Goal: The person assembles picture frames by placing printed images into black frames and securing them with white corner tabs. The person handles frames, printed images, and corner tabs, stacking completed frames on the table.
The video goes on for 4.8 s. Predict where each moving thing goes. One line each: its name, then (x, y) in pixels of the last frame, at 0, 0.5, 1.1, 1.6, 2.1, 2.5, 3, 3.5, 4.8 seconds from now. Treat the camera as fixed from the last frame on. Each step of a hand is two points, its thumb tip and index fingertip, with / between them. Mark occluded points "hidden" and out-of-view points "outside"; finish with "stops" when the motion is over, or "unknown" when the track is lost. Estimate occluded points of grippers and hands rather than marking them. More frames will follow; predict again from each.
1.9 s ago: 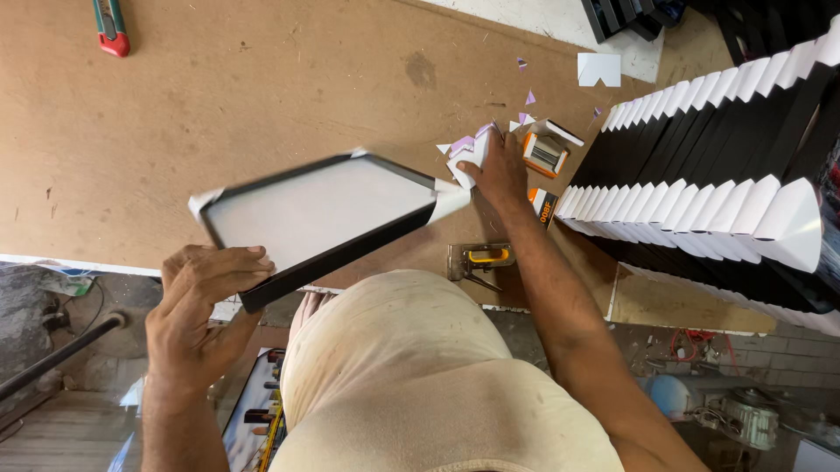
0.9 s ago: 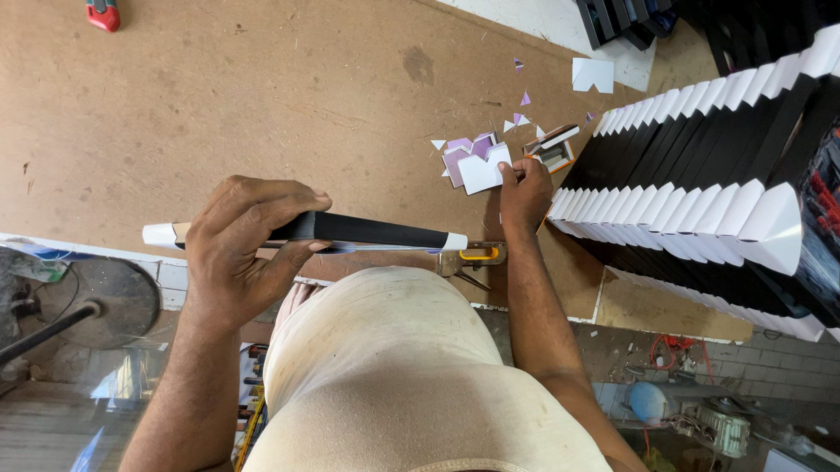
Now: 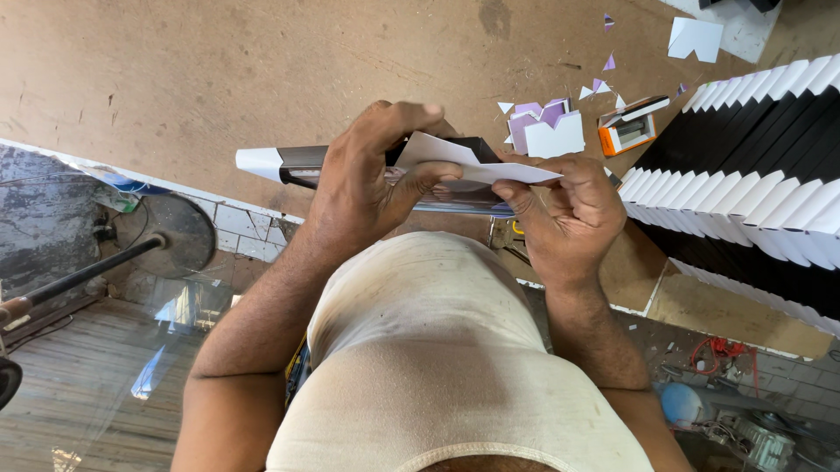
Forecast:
black frame with sailing ship picture: (381, 173) (396, 192) (388, 131) (380, 129) (379, 134) (389, 120) (549, 144) outside (827, 179)
metal and yellow staple gun: (509, 233) (524, 230) (536, 228) (510, 229) (486, 219) (500, 221) (608, 257) (632, 219) (632, 219)
white paper corner tab: (472, 163) (493, 201) (488, 178) (472, 186) (468, 189) (474, 187) (562, 74) hidden outside
left hand: (464, 174)/(438, 108) (478, 226)/(470, 187) (472, 209)/(470, 179) (464, 209)/(462, 195) (467, 211)/(457, 197) (454, 212)/(457, 184) (443, 166)/(431, 155) outside outside/(839, 116)
right hand: (506, 182)/(536, 168) (503, 171)/(494, 190) (515, 238)/(539, 212) (501, 239)/(518, 241) (472, 225)/(495, 231) (484, 226)/(510, 231) (594, 258)/(637, 229) outside outside

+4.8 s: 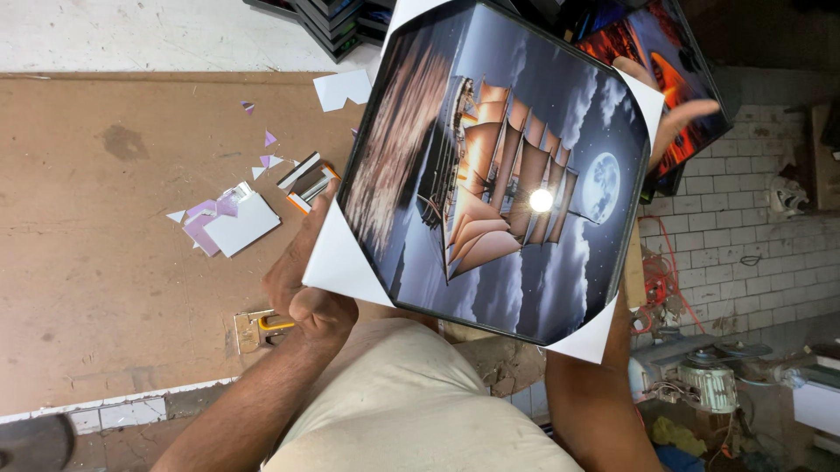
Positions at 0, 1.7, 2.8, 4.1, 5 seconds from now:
black frame with sailing ship picture: (496, 177) (484, 252) stops
black frame with colorful mountain picture: hidden (151, 67) outside (9, 353) (123, 260)
metal and yellow staple gun: (265, 329) (265, 329) (265, 329) (265, 329) (290, 292)
white paper corner tab: (413, 10) outside hidden hidden hidden
white paper corner tab: (243, 223) (243, 223) (223, 201) (153, 353) (207, 297)
left hand: (310, 291)/(327, 189) outside (44, 322)/(3, 276) (116, 385)/(101, 334) (223, 314)/(211, 305)
right hand: (607, 252)/(581, 212) (460, 323)/(443, 315) (289, 216)/(306, 208) (163, 315)/(167, 325) (278, 321)/(293, 291)

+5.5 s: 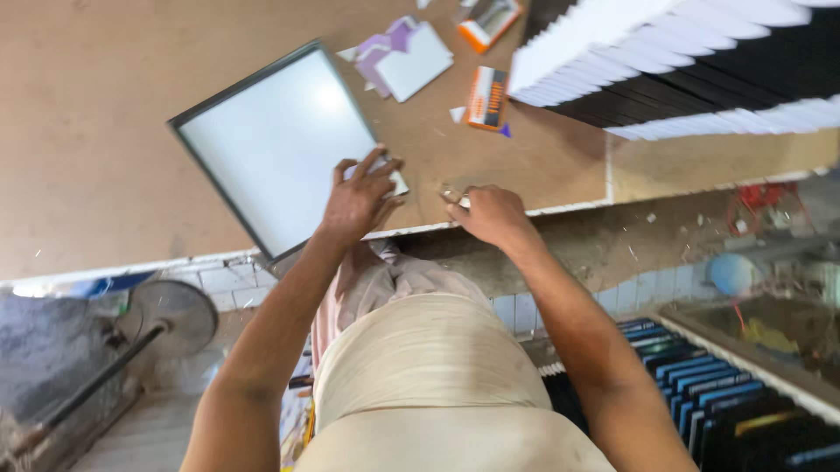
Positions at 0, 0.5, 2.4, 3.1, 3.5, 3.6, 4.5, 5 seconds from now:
black frame with colorful mountain picture: (286, 151) (284, 152) (394, 149) (393, 144) (405, 156) (408, 153) (296, 132) (293, 135)
metal and yellow staple gun: (457, 198) (420, 202) (523, 165) hidden hidden hidden (470, 159) (427, 190)
white paper corner tab: (396, 181) (385, 185) (511, 178) hidden hidden hidden hidden hidden
white paper corner tab: (415, 63) (415, 63) hidden (490, 139) (487, 163) (479, 168) (398, 164) (405, 170)
left hand: (397, 203)/(387, 191) (404, 205)/(390, 194) (415, 143)/(411, 108) (446, 141)/(451, 118) (464, 179)/(456, 145) (467, 188)/(463, 145) (404, 182)/(392, 177) (410, 192)/(396, 182)
right hand: (447, 207)/(468, 204) (414, 213)/(439, 210) (570, 145)/(580, 131) (490, 150)/(515, 148) (495, 153)/(485, 159) (478, 141)/(465, 157) (478, 185)/(485, 152) (422, 199)/(448, 191)

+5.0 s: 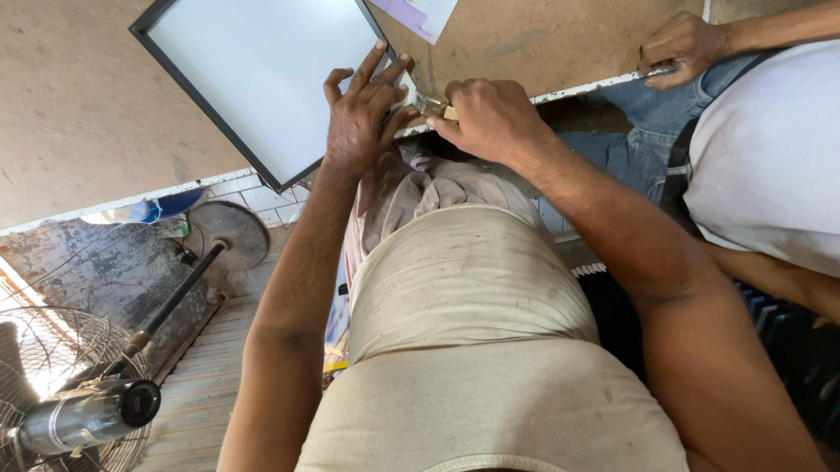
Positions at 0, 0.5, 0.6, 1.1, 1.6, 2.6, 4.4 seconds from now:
black frame with colorful mountain picture: (269, 68) (280, 69) (285, 65) (297, 54) outside outside outside
metal and yellow staple gun: (440, 110) (436, 115) (446, 104) (570, 40) hidden hidden (658, 29)
white paper corner tab: (408, 92) (406, 99) (409, 95) (411, 92) outside hidden hidden
white paper corner tab: (436, 13) (436, 13) (436, 13) outside outside outside (524, 41)
left hand: (419, 118)/(400, 107) (414, 115)/(399, 106) (408, 126)/(396, 105) (278, 162)/(280, 166) (174, 17)/outside outside (501, 67)/(491, 63)
right hand: (433, 125)/(464, 108) (424, 119)/(455, 108) (436, 112)/(473, 96) (439, 47)/(456, 3) (457, 84)/(485, 18) (741, 25)/outside (619, 66)/(646, 53)

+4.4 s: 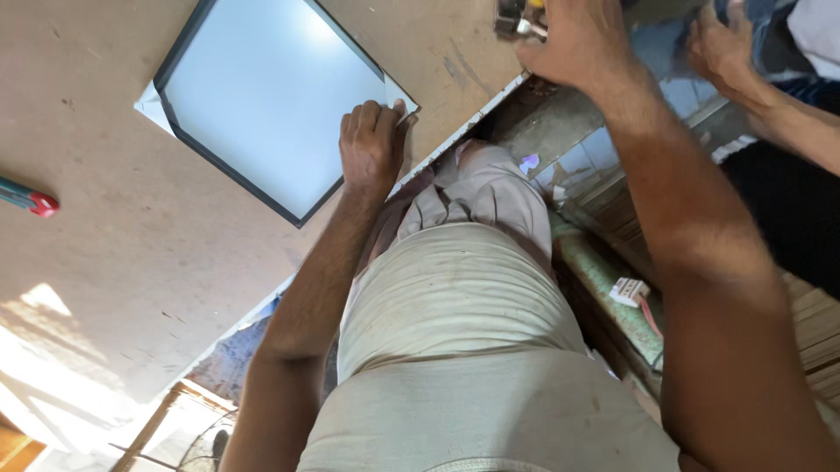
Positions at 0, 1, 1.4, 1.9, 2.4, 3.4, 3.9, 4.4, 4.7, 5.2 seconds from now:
black frame with colorful mountain picture: (276, 102) (284, 150) (287, 159) (289, 216) (284, 269) (305, 256) (299, 256) (290, 248) (305, 259) (276, 249)
metal and yellow staple gun: (522, 18) (431, 166) (445, 116) (446, 140) stops
white paper corner tab: (154, 108) (159, 170) (177, 174) (189, 259) (192, 430) (162, 451) (146, 455) (144, 435) (157, 416) (159, 408)
white paper corner tab: hidden (272, 22) (271, 43) (235, 106) hidden hidden hidden hidden hidden hidden
white paper corner tab: (400, 97) (402, 151) (393, 160) (383, 166) (334, 194) (394, 224) hidden hidden hidden (348, 142)
white paper corner tab: hidden (378, 31) (378, 31) (360, 33) (355, 25) (467, 93) (268, 279) (249, 271) (314, 281) (268, 252)
left hand: (409, 114)/(398, 116) (415, 174)/(401, 161) (350, 259)/(312, 259) (335, 311)/(321, 311) (265, 312)/(226, 313) (293, 286)/(208, 280) (301, 279)/(186, 275) (293, 277)/(248, 297) (343, 282)/(298, 285) (294, 269)/(250, 247)
right hand: (520, 56)/(541, 29) (434, 168)/(454, 152) (409, 72)/(443, 44) (391, 23)/(410, 11) (402, 17)/outside outside (350, 198)/(340, 151) (340, 203)/(324, 175) (330, 227)/(332, 206) (387, 103)/(405, 90)

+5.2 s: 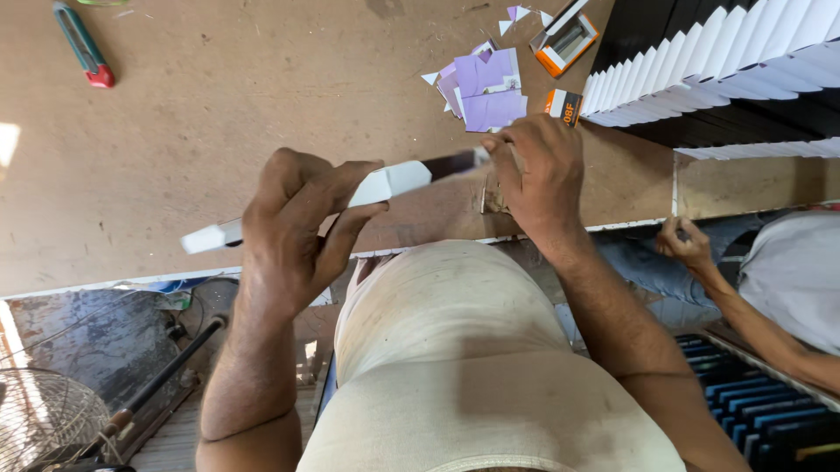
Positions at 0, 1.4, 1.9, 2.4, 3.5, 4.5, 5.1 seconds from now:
black frame with colorful mountain picture: (341, 197) (323, 166) (370, 137) outside outside outside hidden
metal and yellow staple gun: (493, 197) (461, 203) (525, 175) hidden (557, 155) stops
white paper corner tab: (207, 239) (313, 260) (415, 239) outside outside outside hidden
white paper corner tab: hidden (233, 145) (302, 161) outside outside outside hidden
white paper corner tab: (480, 156) (350, 67) (413, 30) hidden outside outside hidden
white paper corner tab: (391, 182) (422, 190) (425, 128) hidden hidden hidden hidden
left hand: (381, 210)/(372, 173) (433, 214)/(427, 194) (335, 224)/(324, 218) outside outside outside (337, 136)/(295, 119)
right hand: (483, 158)/(498, 159) (451, 211)/(472, 210) (500, 187)/(523, 155) (831, 227)/outside outside (792, 171)/(804, 173) (524, 77)/(530, 30)

